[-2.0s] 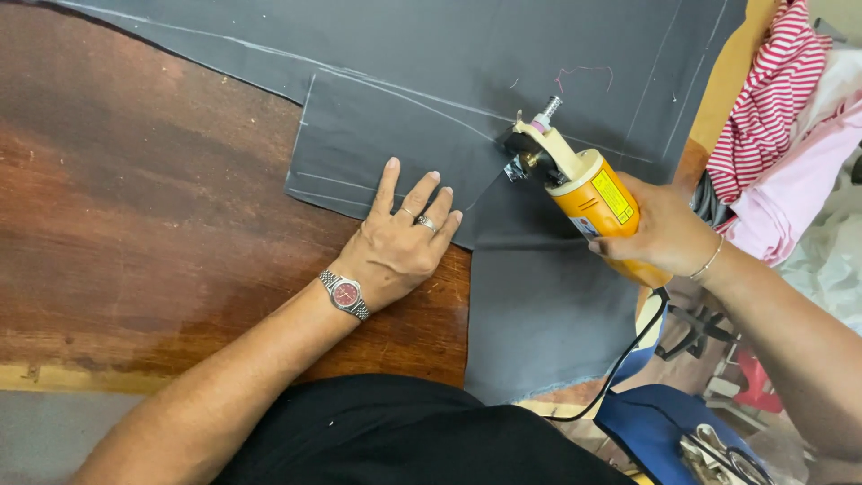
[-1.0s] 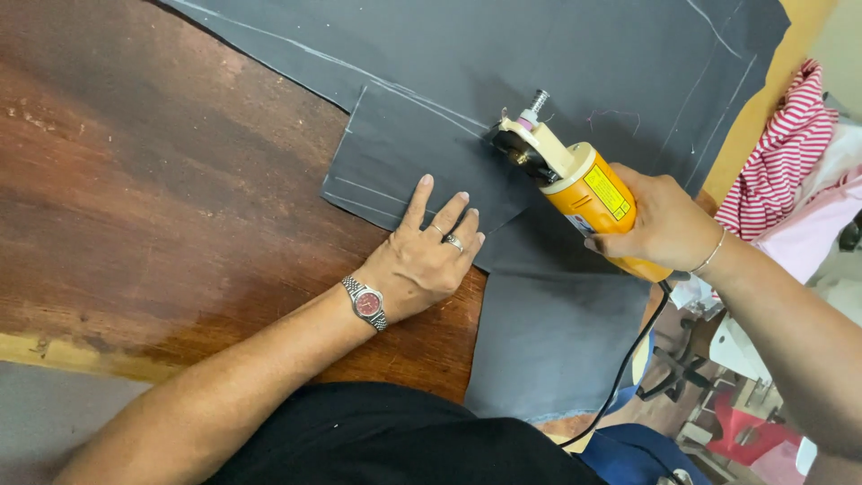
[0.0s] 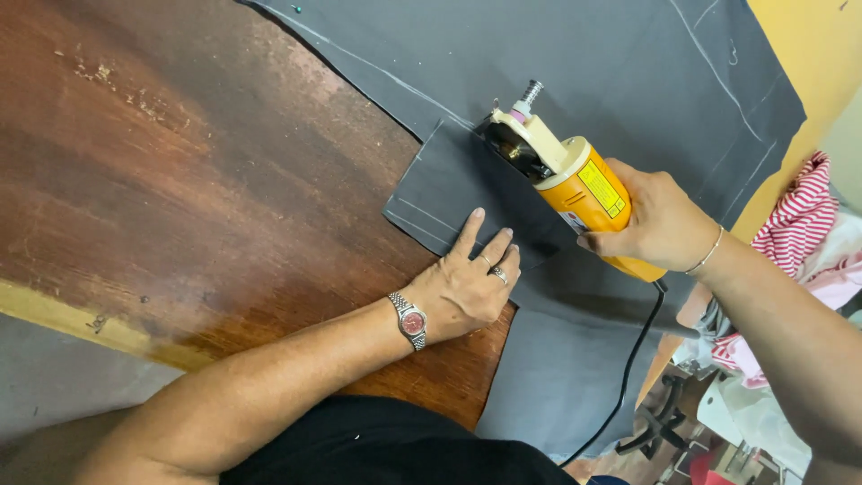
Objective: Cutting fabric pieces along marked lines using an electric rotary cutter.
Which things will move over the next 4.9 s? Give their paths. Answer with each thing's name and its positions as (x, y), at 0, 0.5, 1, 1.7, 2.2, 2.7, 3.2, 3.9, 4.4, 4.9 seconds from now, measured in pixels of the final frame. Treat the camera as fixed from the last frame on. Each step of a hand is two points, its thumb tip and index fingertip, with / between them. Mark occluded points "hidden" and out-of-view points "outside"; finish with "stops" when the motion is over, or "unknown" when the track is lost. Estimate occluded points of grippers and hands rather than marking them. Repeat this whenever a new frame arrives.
yellow electric rotary cutter: (579, 187) (569, 173) (556, 160) (513, 119) (469, 83) (410, 45) (583, 109) (705, 371) (408, 381) (343, 377)
small gray fabric panel with chalk lines: (461, 193) (461, 193) (461, 193) (461, 193) (461, 193) (461, 193) (479, 209) (465, 268) (447, 232) (447, 232)
triangular gray fabric scrap: hidden hidden hidden hidden hidden hidden (353, 123) (353, 123) (347, 148) (330, 188)
left hand: (501, 282)/(516, 262) (461, 224)/(452, 167) (445, 228)/(423, 146) (448, 228)/(422, 144) (444, 221)/(423, 153) (442, 220)/(421, 149) (426, 232)/(422, 222) (439, 326)/(430, 328) (343, 181)/(334, 178) (327, 163)/(314, 169)
right hand: (581, 242)/(580, 191) (573, 233)/(572, 181) (562, 220)/(557, 165) (521, 184)/(520, 128) (476, 155)/(479, 96) (423, 124)/(424, 56) (579, 209)/(563, 139) (674, 454)/(638, 316) (372, 448)/(404, 403) (284, 416)/(348, 383)

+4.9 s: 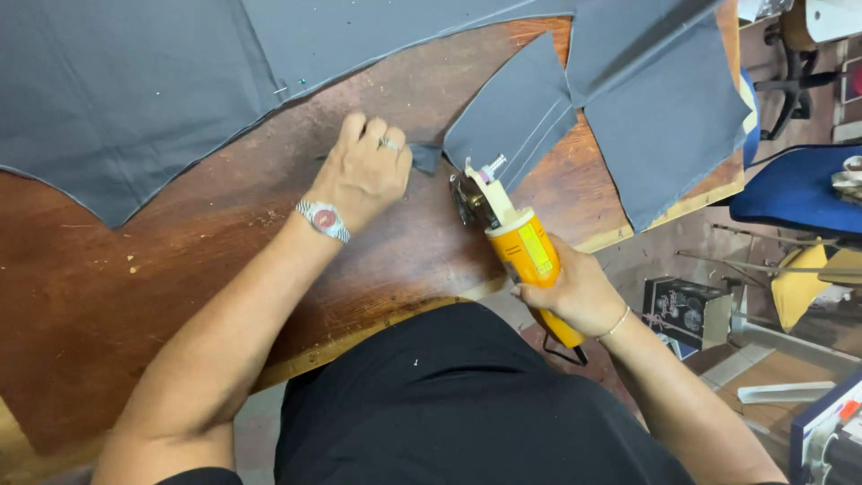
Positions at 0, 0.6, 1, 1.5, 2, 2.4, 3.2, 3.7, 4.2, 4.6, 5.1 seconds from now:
yellow electric rotary cutter: (521, 247) (502, 209) (497, 217) (517, 256) (525, 266) (533, 278) (602, 268) (621, 260) (608, 256) (587, 263) (573, 245)
small gray fabric panel with chalk lines: (516, 115) (516, 115) (516, 115) (516, 115) (516, 115) (516, 115) (487, 119) (484, 229) stops
triangular gray fabric scrap: (415, 156) (404, 159) (370, 179) (362, 175) (348, 174) (336, 173) (357, 190) (357, 190) (440, 142) (508, 103) (508, 103)
left hand: (401, 144)/(396, 156) (387, 162)/(385, 170) (347, 182)/(345, 187) (397, 187)/(396, 186) (388, 189)/(385, 198) (420, 192)/(417, 168) (487, 201)/(492, 193) (358, 184)/(367, 198) (418, 119)/(427, 119) (484, 212)/(449, 158) (472, 234)/(448, 162)
right hand: (513, 288)/(526, 249) (497, 251)/(511, 217) (497, 264)/(503, 230) (520, 303)/(523, 265) (531, 312)/(532, 264) (538, 324)/(539, 279) (593, 313)/(604, 289) (612, 299)/(618, 278) (599, 297)/(600, 271) (584, 304)/(587, 278) (572, 289)/(578, 253)

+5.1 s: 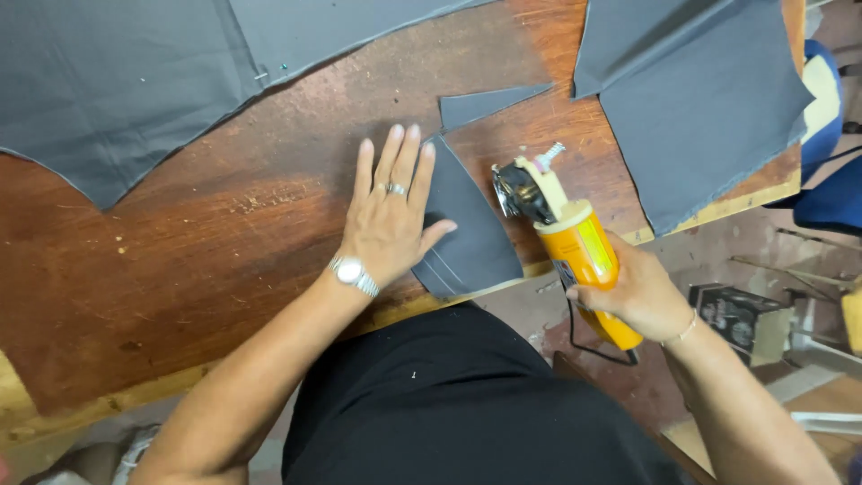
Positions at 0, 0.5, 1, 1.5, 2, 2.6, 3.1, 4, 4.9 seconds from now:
yellow electric rotary cutter: (574, 244) (555, 179) (539, 161) (566, 120) (616, 215) (630, 244) (601, 276) (569, 290) (557, 275)
small gray fabric panel with chalk lines: (465, 226) (446, 218) (437, 214) (437, 214) (439, 229) (416, 143) (431, 149) stops
left hand: (458, 227)/(432, 148) (460, 248)/(429, 172) (460, 248)/(424, 171) (417, 209)/(401, 173) (443, 163)/(440, 163) (387, 134)/(373, 134) (446, 253)/(436, 243) (475, 223)/(473, 217) (474, 221)/(470, 217)
right hand: (567, 292)/(581, 253) (564, 233)/(569, 182) (547, 212)/(550, 163) (560, 181)/(570, 148) (611, 265)/(596, 234) (620, 290)/(610, 253) (597, 326)/(608, 293) (568, 338)/(579, 296) (554, 322)/(569, 278)

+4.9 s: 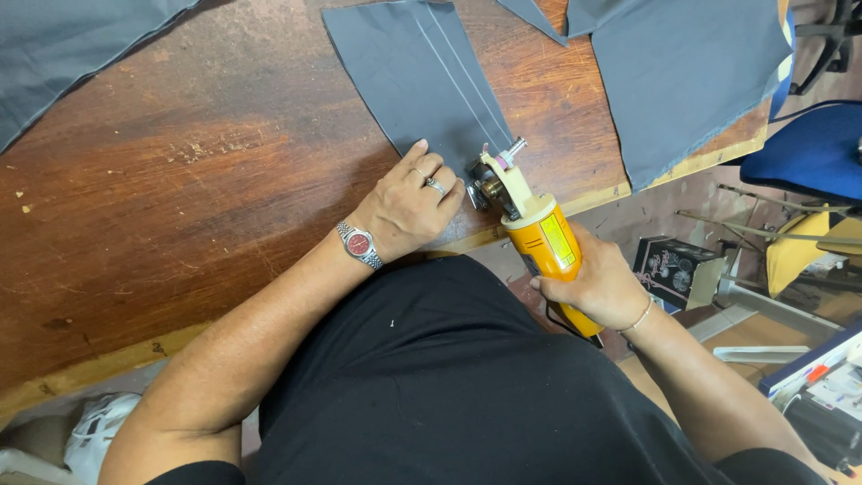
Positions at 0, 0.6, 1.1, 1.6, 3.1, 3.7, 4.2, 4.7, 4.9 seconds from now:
yellow electric rotary cutter: (540, 237) (592, 254) (580, 246) (570, 231) (546, 123) (658, 126) (675, 228) (676, 325) (656, 364)
small gray fabric panel with chalk lines: (418, 84) (417, 84) (436, 100) (436, 100) (436, 100) (366, 101) (381, 136) stops
triangular gray fabric scrap: (531, 13) (531, 13) (531, 13) (531, 13) (531, 13) (531, 13) (517, 61) (534, 73) (554, 257)
thin gray fabric strip: hidden hidden hidden hidden hidden (502, 80) (527, 121) (549, 78) (579, 265)
left hand: (459, 180)/(454, 176) (447, 197)/(480, 162) (446, 214)/(488, 187) (446, 217)/(486, 191) (450, 221)/(488, 194) (480, 172)/(475, 104) (480, 93)/(497, 84) (517, 85)/(524, 82) (560, 247)/(564, 248)
right hand: (537, 285)/(551, 240) (582, 299)/(597, 265) (570, 291)/(586, 248) (561, 277)/(579, 237) (525, 172)/(550, 144) (641, 174)/(618, 138) (670, 273)/(642, 231) (666, 359)/(650, 315) (647, 395)/(633, 353)

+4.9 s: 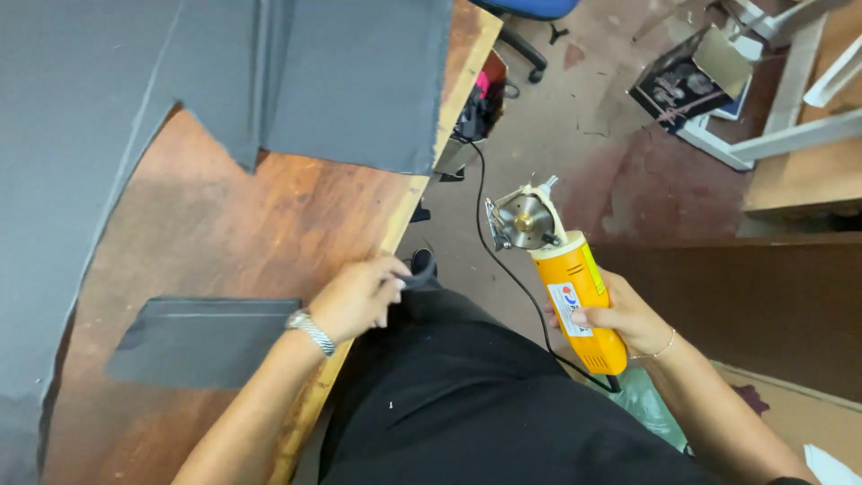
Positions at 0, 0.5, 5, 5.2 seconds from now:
yellow electric rotary cutter: (567, 279) (662, 244) outside outside
triangular gray fabric scrap: (419, 278) (522, 82) hidden hidden
thin gray fabric strip: (419, 278) (539, 78) hidden hidden
left hand: (391, 282)/(405, 273) (532, 91)/(503, 93) unknown
right hand: (572, 319)/(551, 284) (664, 269)/(638, 255) outside outside

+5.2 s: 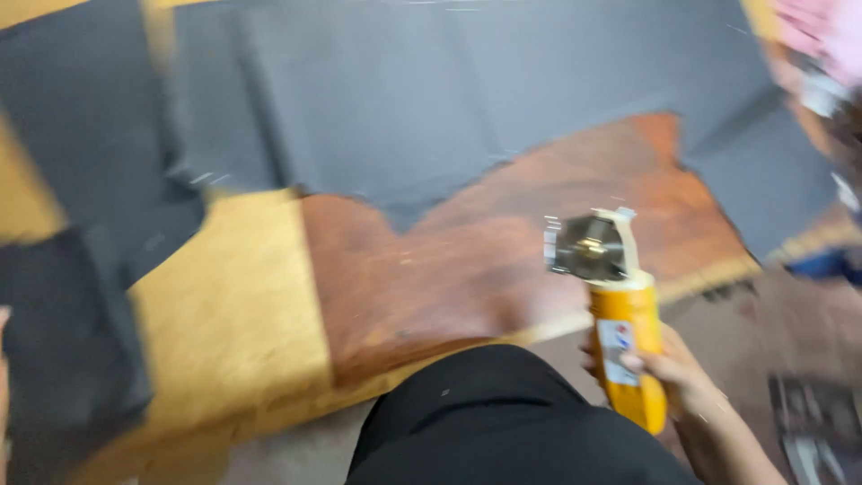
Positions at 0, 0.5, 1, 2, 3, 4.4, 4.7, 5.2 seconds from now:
yellow electric rotary cutter: (621, 319) (708, 334) outside outside outside outside outside outside
large gray fabric sheet: (471, 88) (471, 88) (471, 88) (510, 106) (469, 76) (654, 117) (670, 142) (683, 153)
left hand: (15, 310)/(19, 353) (444, 293)/(443, 281) (705, 267)/(721, 264) (697, 257)/(705, 251) (471, 99)/(441, 66) (701, 324)/(705, 320) (708, 381)/(695, 353) (768, 208)/(751, 168)
right hand: (627, 359)/(598, 319) (722, 369)/(676, 336) outside/(832, 319) outside/(838, 300) outside/(835, 303) outside outside outside

